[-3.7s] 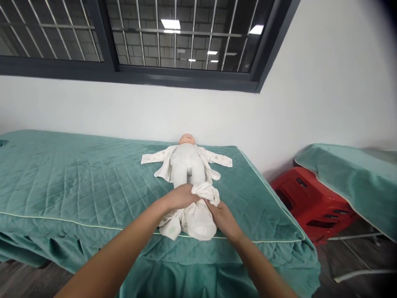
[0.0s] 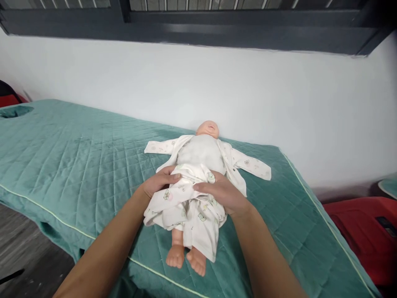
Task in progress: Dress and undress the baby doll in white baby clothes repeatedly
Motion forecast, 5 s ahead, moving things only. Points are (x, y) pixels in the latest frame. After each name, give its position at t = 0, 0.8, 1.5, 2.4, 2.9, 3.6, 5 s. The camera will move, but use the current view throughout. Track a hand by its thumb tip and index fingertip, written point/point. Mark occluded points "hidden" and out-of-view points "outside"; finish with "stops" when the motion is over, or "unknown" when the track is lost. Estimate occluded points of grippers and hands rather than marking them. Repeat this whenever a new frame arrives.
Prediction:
white patterned baby pants: (189, 207) (187, 210) (188, 209) (188, 211) (191, 211) (192, 247) (181, 239)
left hand: (184, 176)/(187, 177) (183, 170)/(189, 175) (182, 175)/(192, 178) (181, 182)/(191, 181) (185, 182)/(194, 178) (174, 248)/(182, 224) (161, 212)/(161, 206)
right hand: (193, 185)/(189, 175) (191, 201)/(183, 175) (191, 188)/(184, 174) (185, 209)/(178, 184) (191, 194)/(185, 176) (185, 221)/(186, 219) (179, 226)/(182, 216)

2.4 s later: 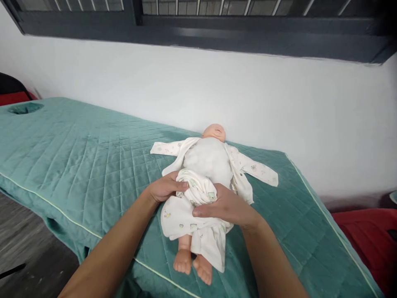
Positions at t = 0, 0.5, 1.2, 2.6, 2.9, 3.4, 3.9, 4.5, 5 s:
white patterned baby pants: (196, 215) (199, 215) (201, 253) (188, 244) (186, 234) (187, 223) (196, 226) (196, 224) (202, 219)
left hand: (190, 185)/(198, 184) (195, 186)/(202, 181) (186, 253)/(191, 228) (168, 214)/(168, 208) (176, 195)/(178, 188) (181, 182)/(183, 175) (175, 210)/(174, 207) (172, 189)/(172, 188) (208, 178)/(209, 181)
right hand: (194, 213)/(186, 187) (200, 198)/(193, 179) (193, 225)/(194, 223) (188, 230)/(190, 220) (188, 222)/(188, 212) (192, 203)/(189, 197) (195, 198)/(190, 192) (197, 197)/(192, 187) (224, 177)/(218, 184)

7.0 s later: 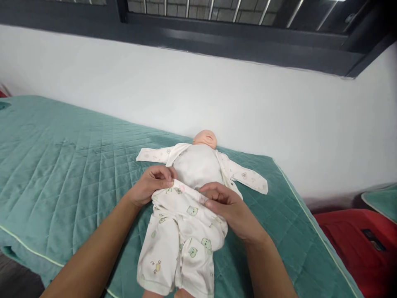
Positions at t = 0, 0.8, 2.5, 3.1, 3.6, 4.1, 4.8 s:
white patterned baby pants: (183, 232) (185, 229) (192, 223) (193, 229) (192, 229) (191, 230) (189, 232)
left hand: (173, 184)/(169, 182) (178, 177)/(177, 174) unknown
right hand: (203, 199)/(199, 193) (215, 186)/(219, 188) (216, 192)/(211, 178) (217, 194)/(212, 185) (217, 198)/(213, 191) (222, 195)/(223, 187) (221, 191)/(223, 191)

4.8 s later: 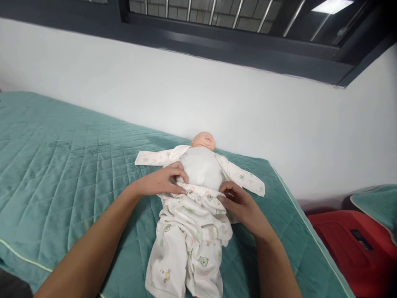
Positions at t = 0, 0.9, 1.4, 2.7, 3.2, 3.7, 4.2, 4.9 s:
white patterned baby pants: (189, 235) (190, 226) (190, 227) (192, 219) stops
left hand: (188, 192)/(187, 186) (185, 163)/(178, 167) (176, 180)/(175, 176) (179, 179)/(187, 172) unknown
right hand: (221, 194)/(223, 194) (221, 177)/(222, 184) (222, 189)/(222, 192) (218, 191)/(210, 180) (220, 191)/(211, 178) (220, 191)/(212, 182) (221, 190)/(212, 181) (219, 187)/(211, 179)

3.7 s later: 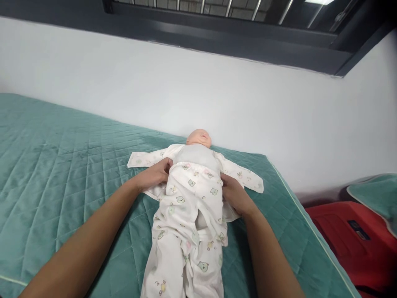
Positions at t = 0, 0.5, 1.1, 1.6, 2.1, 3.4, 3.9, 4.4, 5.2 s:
left hand: (173, 180)/(175, 170) (170, 180)/(178, 178) (180, 178)/(186, 172) (181, 178)/(185, 169) (187, 175)/(189, 165) (182, 171)/(186, 169) (183, 171)/(187, 167) (176, 158)/(177, 159) (185, 176)/(180, 174)
right hand: (218, 190)/(210, 181) (219, 189)/(209, 180) (216, 186)/(208, 178) (217, 188)/(210, 182) (210, 184)/(205, 174) (210, 180)/(206, 174) (215, 180)/(209, 173) (218, 170)/(218, 170) (207, 179)/(211, 174)

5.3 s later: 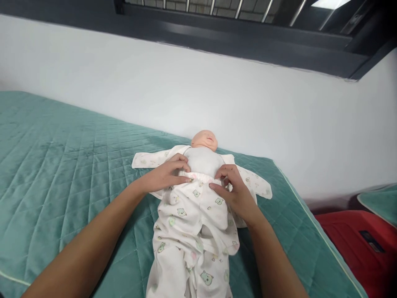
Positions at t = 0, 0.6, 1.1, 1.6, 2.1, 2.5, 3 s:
left hand: (191, 180)/(189, 178) (192, 154)/(187, 157) (186, 156)/(182, 162) (179, 173)/(183, 168) (178, 174)/(184, 170) (179, 173)/(182, 170) (176, 164)/(178, 164)
right hand: (212, 184)/(216, 180) (211, 160)/(217, 170) (224, 161)/(223, 168) (224, 180)/(224, 176) (223, 178)/(225, 177) (224, 180)/(224, 179) (225, 175)/(228, 176)

